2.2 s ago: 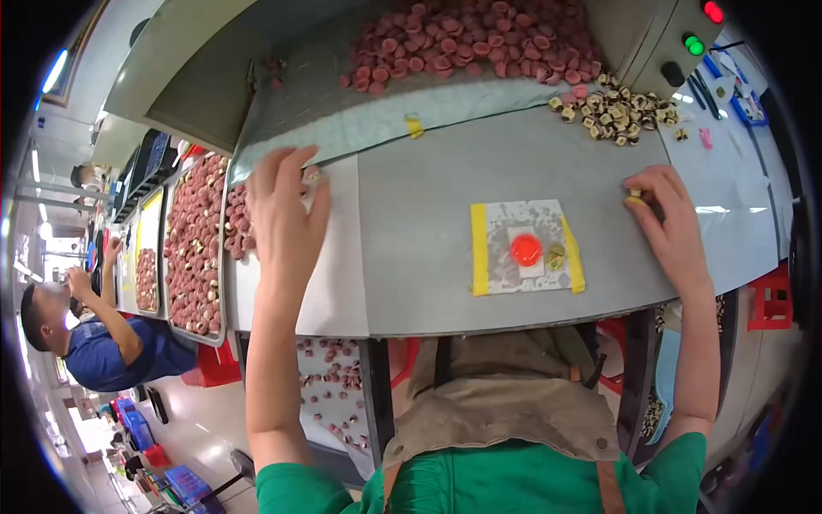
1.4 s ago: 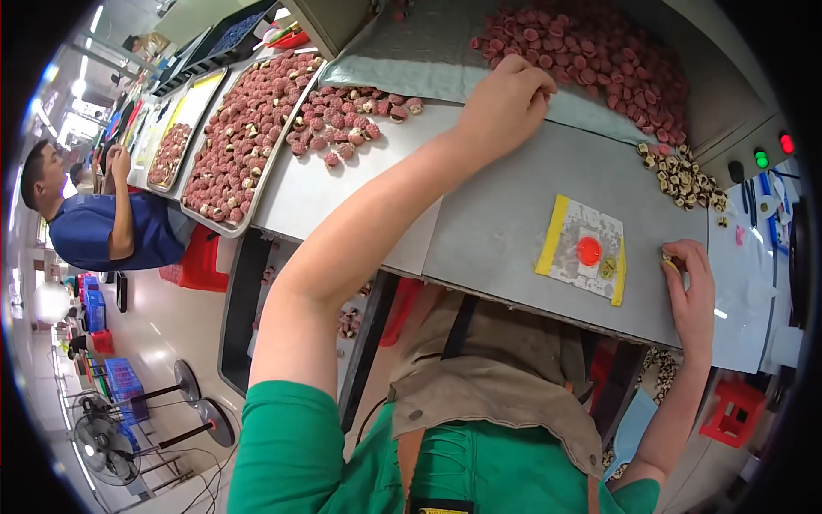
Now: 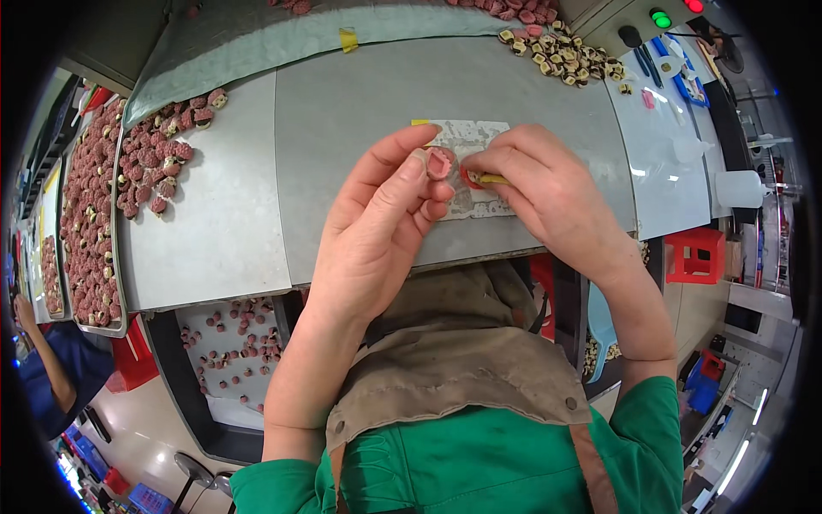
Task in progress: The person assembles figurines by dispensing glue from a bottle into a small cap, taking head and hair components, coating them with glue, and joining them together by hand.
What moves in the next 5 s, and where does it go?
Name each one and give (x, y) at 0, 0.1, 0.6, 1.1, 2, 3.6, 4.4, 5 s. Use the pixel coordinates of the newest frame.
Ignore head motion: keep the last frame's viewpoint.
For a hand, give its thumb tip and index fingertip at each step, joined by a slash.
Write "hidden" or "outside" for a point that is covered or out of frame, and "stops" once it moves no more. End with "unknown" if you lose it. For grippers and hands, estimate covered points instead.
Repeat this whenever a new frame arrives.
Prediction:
pink hair piece: (438, 163) (435, 162) (431, 160) (456, 170) (471, 193) hidden (191, 190) (191, 190)
cream and brown head piece: (474, 176) (477, 171) (491, 163) (486, 168) (480, 197) hidden (198, 194) (198, 194)
pink hair piece: hidden hidden hidden hidden hidden hidden (441, 177) (425, 177)
cream and brown head piece: hidden hidden hidden hidden hidden hidden (551, 140) (533, 154)
left hand: (402, 160)/(428, 129) (401, 158)/(426, 129) (422, 166)/(432, 134) (443, 164)/(457, 141) (468, 192)/(460, 145) (346, 4)/outside (430, 175)/(438, 147) (397, 179)/(423, 148)
right hand: (499, 185)/(481, 164) (503, 179)/(486, 158) (510, 177)/(498, 153) (506, 181)/(499, 146) (488, 212)/(499, 160) (543, 102)/(545, 86) (560, 154)/(557, 131) (553, 150)/(541, 133)

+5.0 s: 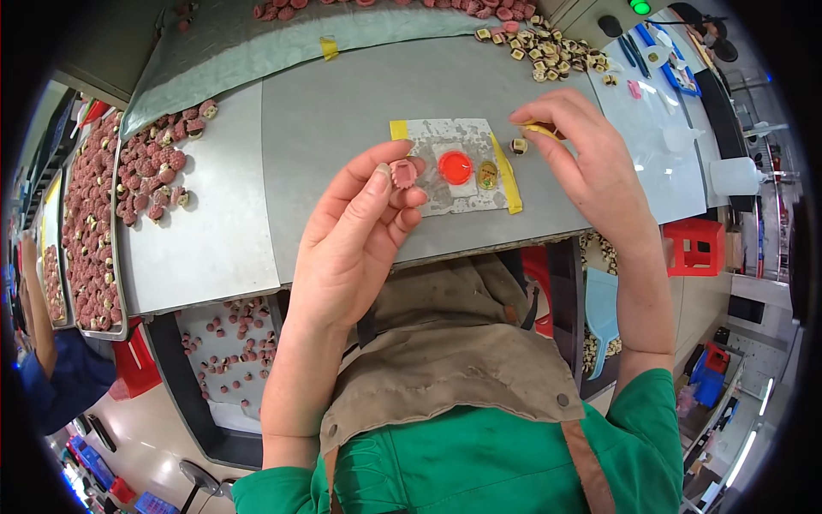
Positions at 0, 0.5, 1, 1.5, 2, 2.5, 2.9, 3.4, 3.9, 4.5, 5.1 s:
pink hair piece: (403, 172) (405, 174) (400, 173) (396, 170) (399, 169) (405, 169) (424, 169) (449, 172) (472, 205) (432, 209) hidden
cream and brown head piece: (519, 145) (525, 140) (547, 134) (486, 156) (454, 166) (456, 166) (479, 155) (461, 173) (480, 212) (435, 218) hidden
left hand: (373, 176)/(402, 143) (375, 176)/(402, 144) (368, 177)/(398, 143) (363, 171)/(393, 141) (364, 171)/(394, 139) (373, 173)/(395, 138) (391, 167)/(410, 139) (442, 187)/(443, 160) (469, 218)/(434, 140) (428, 222)/(410, 176) (323, 29)/(318, 9)
right hand: (540, 141)/(527, 123) (532, 155)/(525, 132) (554, 144)/(545, 120) (514, 161)/(500, 141) (474, 174)/(452, 156) (481, 174)/(463, 155) (488, 171)/(477, 146) (468, 191)/(460, 162) (456, 231)/(462, 185) (476, 217)/(487, 174) (536, 60)/(538, 45)

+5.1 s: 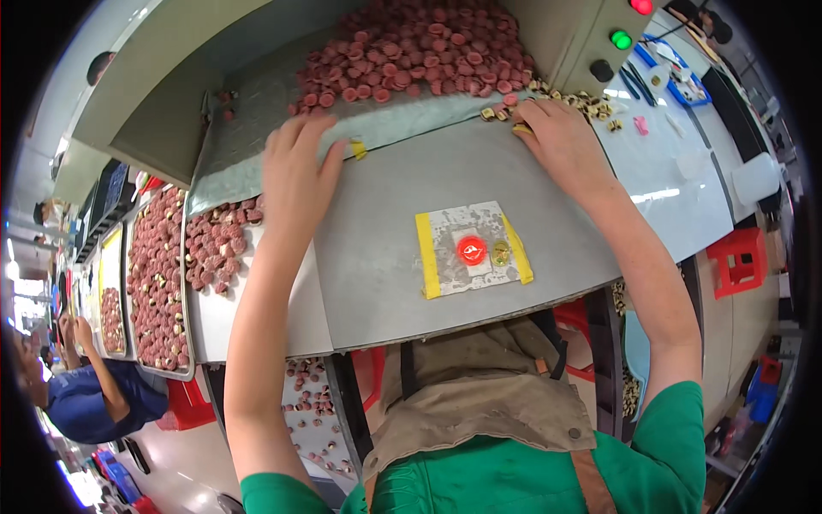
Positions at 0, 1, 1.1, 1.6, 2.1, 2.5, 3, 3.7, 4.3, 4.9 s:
pink hair piece: hidden (425, 264) (420, 271) (388, 280) (386, 282) (383, 285) (391, 284) (424, 283) (448, 306) (467, 296)
cream and brown head piece: hidden (538, 215) (534, 218) (447, 265) (446, 264) (442, 273) (447, 274) (441, 279) (455, 307) (473, 302)
left hand: (337, 144)/(329, 125) (414, 265)/(420, 233) (415, 273)/(422, 240) (381, 280)/(393, 247) (378, 280)/(391, 247) (371, 281)/(390, 249) (374, 280)/(394, 247) (414, 283)/(424, 258) (445, 307)/(422, 246) (479, 311)/(450, 252)
right hand: (524, 133)/(523, 118) (554, 222)/(548, 206) (550, 223)/(544, 207) (471, 269)/(458, 254) (471, 265)/(455, 252) (469, 268)/(450, 257) (471, 270)/(452, 260) (458, 286)/(449, 260) (444, 316)/(444, 282) (460, 302)/(463, 286)

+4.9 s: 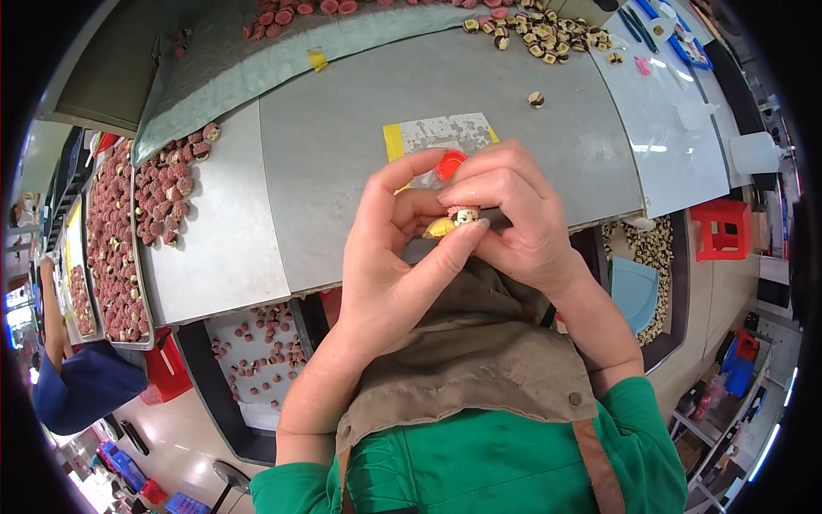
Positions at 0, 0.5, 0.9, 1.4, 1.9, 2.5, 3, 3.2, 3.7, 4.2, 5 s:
pink hair piece: (459, 209) (191, 187) (193, 186) stops
cream and brown head piece: (466, 217) (193, 192) (195, 192) stops
cream and brown head piece: (536, 99) (536, 99) (544, 107) (544, 103) (460, 163) (449, 164) (452, 169) (457, 169) (462, 175) (445, 185) (471, 227)
pink hair piece: hidden hidden hidden hidden (354, 178) (375, 173) (377, 179) (379, 180) (401, 185) (409, 193) (462, 219)
left hand: (473, 232)/(433, 155) (203, 183)/(189, 160) (303, 23)/(299, 3) (298, 38)/(297, 20) (356, 180)/(366, 153) (348, 181)/(371, 140) (347, 187)/(372, 146) (352, 189)/(375, 150) (378, 190)/(399, 155) (400, 202)/(413, 164) (471, 239)/(430, 149)
right hand: (446, 223)/(451, 198) (558, 110)/(556, 82) (555, 100)/(553, 92) (568, 109)/(562, 88) (476, 169)/(464, 147) (461, 169)/(439, 154) (465, 178)/(442, 163) (469, 175)/(447, 156) (454, 191)/(449, 160) (442, 203)/(436, 173) (449, 233)/(454, 204)

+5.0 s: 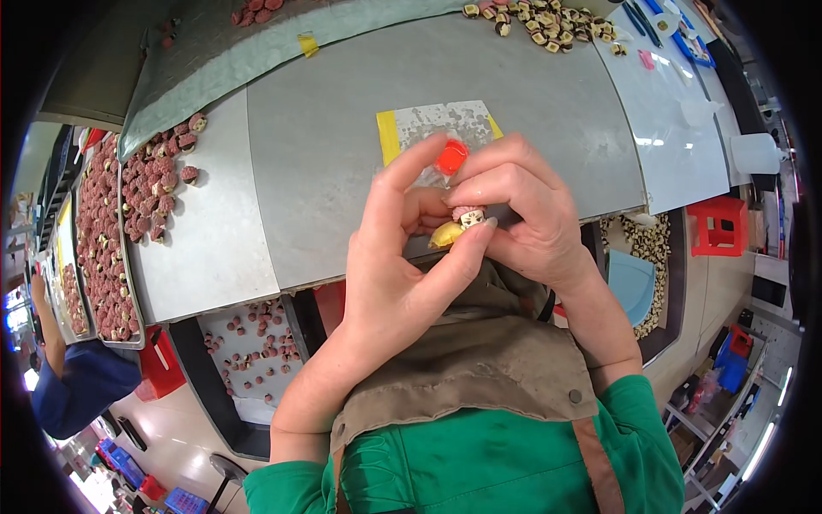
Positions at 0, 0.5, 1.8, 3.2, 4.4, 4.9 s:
small translucent glue bottle: (699, 113) hidden (690, 105) (517, 157) stops
cream and brown head piece: (471, 220) (346, 208) hidden hidden hidden hidden
left hand: (474, 234)/(430, 137) (348, 227)/(326, 187) (293, 38)/(308, 9) (297, 52)/(302, 17) stops
right hand: (450, 227)/(456, 196) (478, 204)/(466, 174) (676, 99)/(693, 111) (517, 192)/(527, 146) (522, 187)/(529, 141) (516, 188)/(529, 145)

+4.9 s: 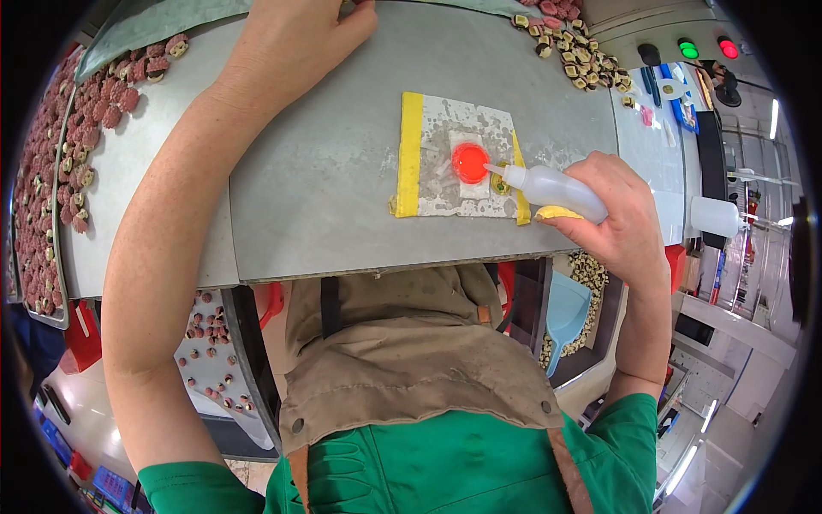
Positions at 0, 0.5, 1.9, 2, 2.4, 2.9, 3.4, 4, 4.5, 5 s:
small translucent glue bottle: (556, 193) (648, 189) (673, 183) stops
pink hair piece: hidden hidden (345, 6) (349, 65) (410, 148) (413, 145) (408, 148) (415, 156) (429, 163) (429, 161)
cream and brown head piece: hidden hidden (545, 60) (534, 93) (548, 109) (520, 143) (469, 169) (471, 169) (493, 150) (445, 168)
left hand: (365, 5)/outside (366, 7)/outside (372, 19)/outside (353, 71)/(365, 25) (386, 156)/(410, 110) (384, 151)/(412, 105) (380, 153)/(404, 102) (385, 160)/(413, 114) (404, 161)/(427, 127) (408, 162)/(437, 129)
right hand: (544, 223)/(565, 187) (632, 202)/(624, 171) (544, 70)/(554, 55) (537, 99)/(552, 85) (560, 128)/(559, 94) (545, 153)/(534, 130) (497, 183)/(482, 160) (493, 179)/(482, 155) (514, 165)/(503, 132) (472, 183)/(467, 153)

